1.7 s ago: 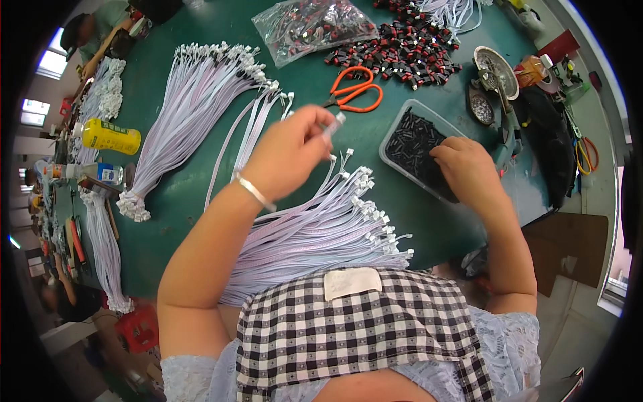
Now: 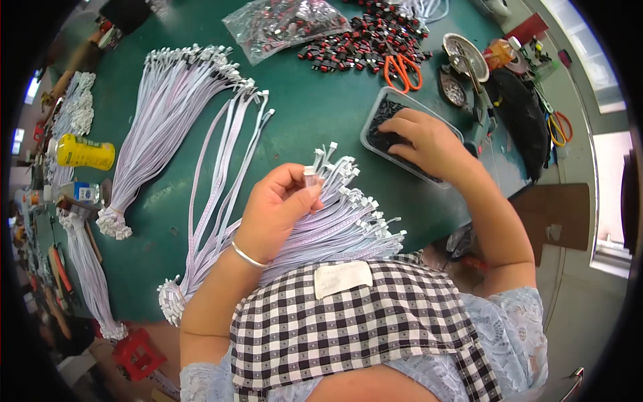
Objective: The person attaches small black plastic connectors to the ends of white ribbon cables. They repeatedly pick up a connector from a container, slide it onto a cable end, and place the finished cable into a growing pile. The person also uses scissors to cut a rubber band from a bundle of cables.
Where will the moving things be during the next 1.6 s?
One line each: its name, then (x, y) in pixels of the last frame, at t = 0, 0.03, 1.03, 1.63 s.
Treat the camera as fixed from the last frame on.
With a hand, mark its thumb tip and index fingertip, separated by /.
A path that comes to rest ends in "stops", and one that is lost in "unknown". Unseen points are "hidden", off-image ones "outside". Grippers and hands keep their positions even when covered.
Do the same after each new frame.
white ribbon cable: (311, 181) (314, 182) (319, 184) (327, 192)
left hand: (315, 191)/(316, 181) (317, 191)/(318, 183) (321, 192)/(325, 186) (326, 201)/(327, 194)
right hand: (397, 143)/(396, 131) (393, 146)/(392, 134) (357, 181)/(357, 167) (340, 196)/(337, 193)

